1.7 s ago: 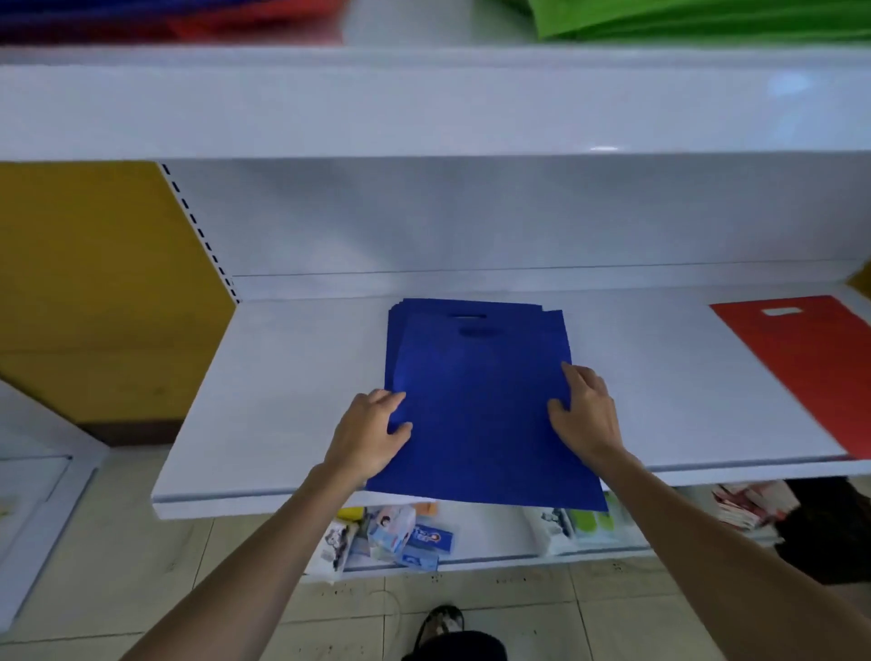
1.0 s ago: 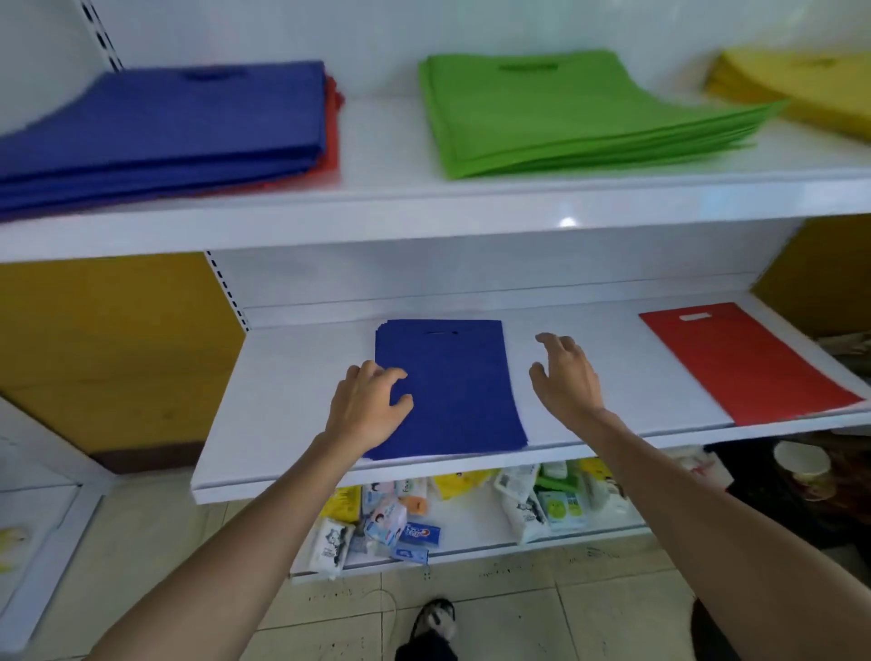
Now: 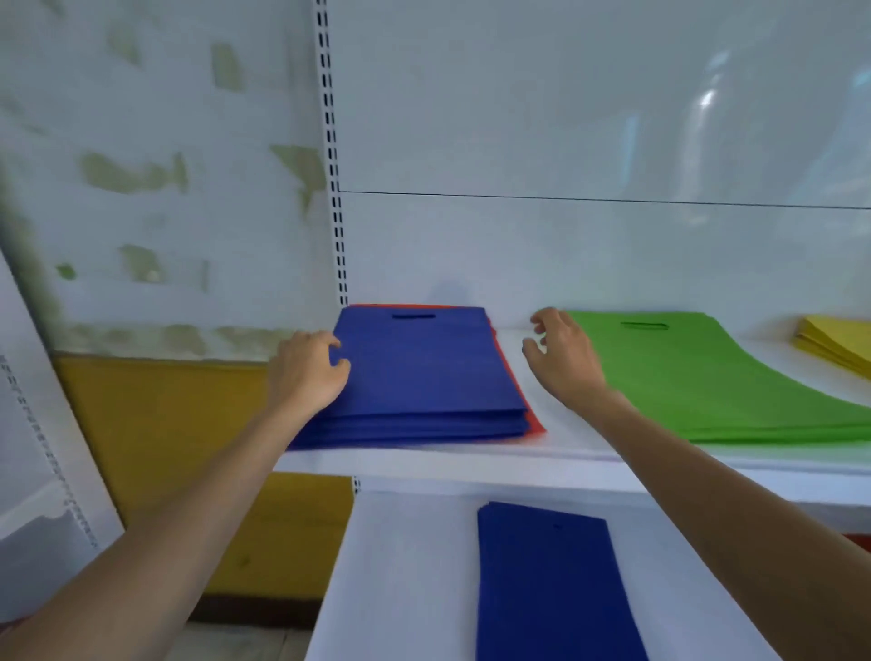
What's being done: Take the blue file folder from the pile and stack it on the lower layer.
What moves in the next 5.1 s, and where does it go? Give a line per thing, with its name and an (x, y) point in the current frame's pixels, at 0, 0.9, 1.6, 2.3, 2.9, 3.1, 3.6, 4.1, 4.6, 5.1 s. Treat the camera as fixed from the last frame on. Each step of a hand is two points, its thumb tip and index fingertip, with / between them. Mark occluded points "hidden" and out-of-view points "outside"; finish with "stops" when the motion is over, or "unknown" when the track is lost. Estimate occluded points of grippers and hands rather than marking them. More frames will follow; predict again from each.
blue non-woven bag: (412, 358) (449, 353) outside (628, 641) (554, 593) stops
blue non-woven bag: hidden hidden (409, 358) (409, 358) (409, 358) (409, 358) (409, 358) (409, 358) (413, 350) (444, 329)
left hand: (341, 355)/(335, 347) (362, 325)/(375, 320) (743, 645)/(740, 599) (547, 643)/(548, 615) (507, 607)/(500, 582) (542, 624)/(539, 597) (618, 555)/(622, 525) (366, 349)/(363, 337) (334, 339)/(336, 326) (347, 327)/(361, 311)
right hand: (530, 340)/(534, 322) (538, 330)/(538, 299) outside (714, 644)/(705, 608) (629, 599)/(626, 572) (674, 615)/(671, 575) (770, 523)/(774, 488) (511, 328)/(524, 318) (486, 335)/(501, 335) (530, 312)/(541, 255)

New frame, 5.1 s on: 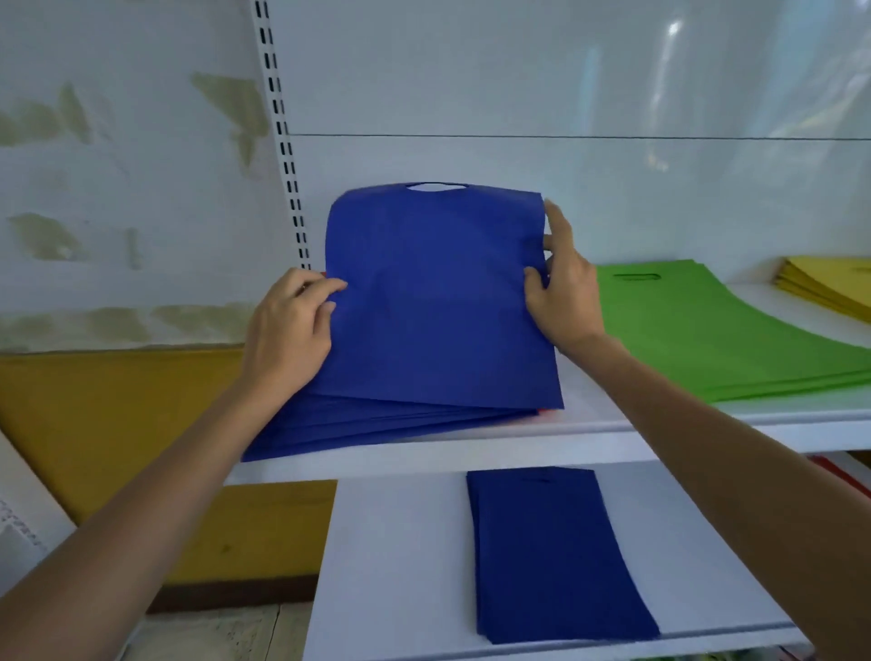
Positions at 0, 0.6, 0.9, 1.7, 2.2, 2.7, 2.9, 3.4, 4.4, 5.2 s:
blue non-woven bag: (438, 297) outside outside (551, 544) stops
blue non-woven bag: hidden (391, 325) (391, 325) (391, 325) (391, 325) (391, 325) (391, 325) (397, 331) (418, 302) outside
left hand: (322, 302)/(336, 282) (733, 515)/(742, 482) outside/(761, 635) (500, 576)/(487, 540) (574, 606)/(560, 571) (660, 493)/(645, 449) (517, 417)/(510, 384) (322, 339)/(297, 325) (298, 306)/(300, 289) outside/(788, 631)
right hand: (535, 270)/(547, 202) outside outside (612, 550)/(606, 521) (701, 583)/(680, 543) (784, 442)/(780, 408) (648, 352)/(648, 318) (468, 298)/(491, 297) (527, 265)/(519, 226) outside

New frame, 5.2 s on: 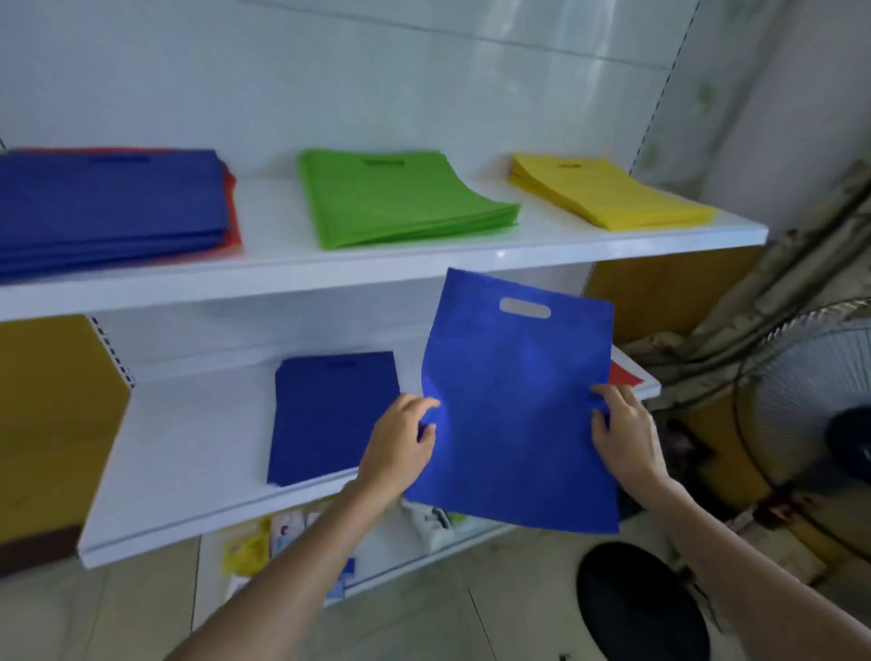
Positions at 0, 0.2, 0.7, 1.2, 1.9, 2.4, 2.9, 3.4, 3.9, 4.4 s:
blue non-woven bag: (516, 402) (493, 456) (357, 413) (344, 411) stops
blue non-woven bag: (106, 198) (106, 198) (106, 198) (106, 198) (106, 198) (106, 198) (104, 203) (82, 166) (257, 214) (499, 435)
left hand: (429, 419)/(436, 398) (412, 474)/(419, 453) (297, 439)/(298, 418) (293, 433)/(292, 419) (320, 380)/(326, 353) (21, 189)/(32, 168) outside outside (91, 190)/(112, 188) (402, 447)/(409, 422)
right hand: (599, 408)/(595, 385) (567, 449)/(563, 429) (411, 403)/(407, 384) (397, 396)/(397, 384) (461, 310)/(452, 287) (270, 167)/(265, 140) (209, 188)/(238, 200) (208, 162)/(213, 161) (369, 202)/(361, 169) (590, 441)/(577, 431)

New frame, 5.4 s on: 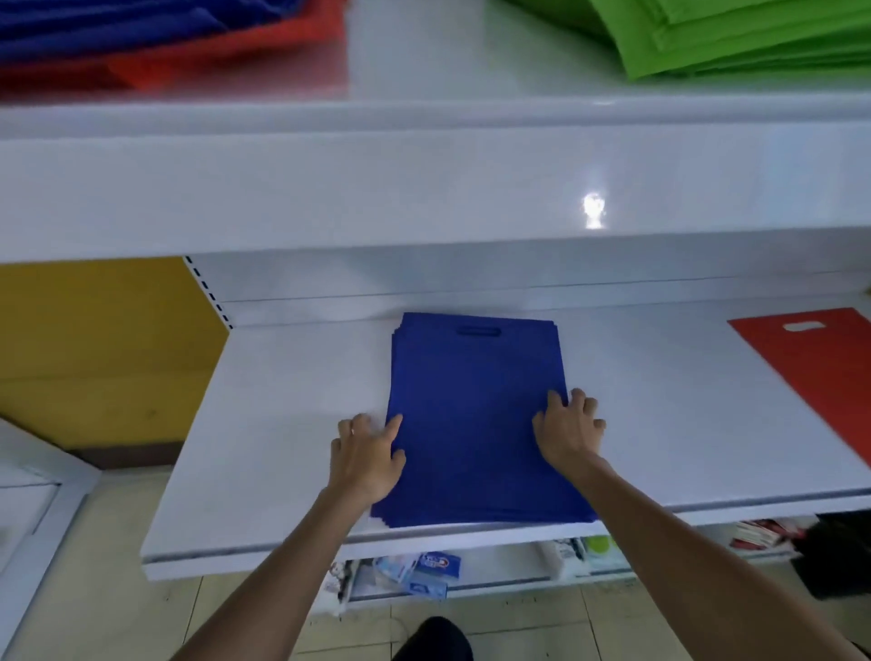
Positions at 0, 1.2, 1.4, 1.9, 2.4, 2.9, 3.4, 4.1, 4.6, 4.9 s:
blue non-woven bag: outside outside outside outside outside hidden outside (573, 485) (483, 418) (465, 430)

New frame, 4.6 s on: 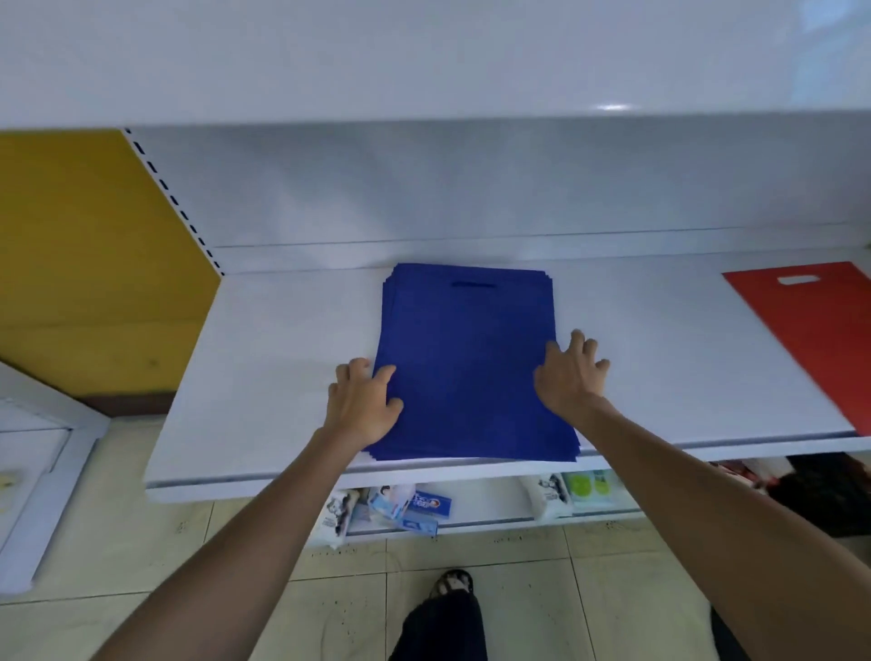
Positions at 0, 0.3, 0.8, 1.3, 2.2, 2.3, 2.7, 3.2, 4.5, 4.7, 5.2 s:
blue non-woven bag: (470, 361) (446, 366) (446, 366) (446, 366) (446, 366) (446, 366) (446, 366) (446, 366) hidden hidden hidden
blue non-woven bag: outside outside outside outside outside outside outside (852, 407) (464, 366) stops
left hand: (395, 391)/(391, 359) (418, 422)/(418, 388) unknown
right hand: (551, 367)/(554, 352) (616, 397)/(615, 346) unknown

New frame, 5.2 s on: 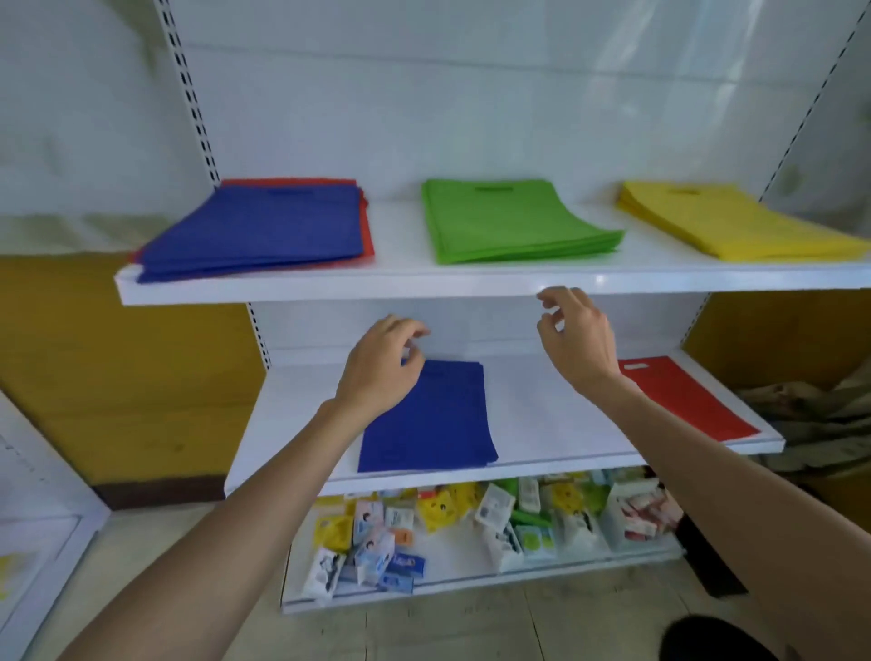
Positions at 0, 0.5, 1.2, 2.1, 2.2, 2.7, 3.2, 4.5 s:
blue non-woven bag: (269, 225) (269, 225) (275, 227) (281, 230) (281, 230) (286, 236) (351, 245) (428, 414)
left hand: (415, 344)/(428, 330) (253, 204)/(268, 195) (175, 213)/(175, 203) (178, 207)/(181, 202) (179, 210)/(180, 200) (178, 213)/(198, 196) (242, 197)/(256, 176) (381, 420)/(371, 403)
right hand: (552, 314)/(541, 295) (405, 190)/(402, 174) (341, 198)/(357, 196) (357, 210)/(363, 206) (362, 215)/(358, 214) (358, 204)/(357, 200) (433, 189)/(428, 165) (481, 407)/(477, 388)

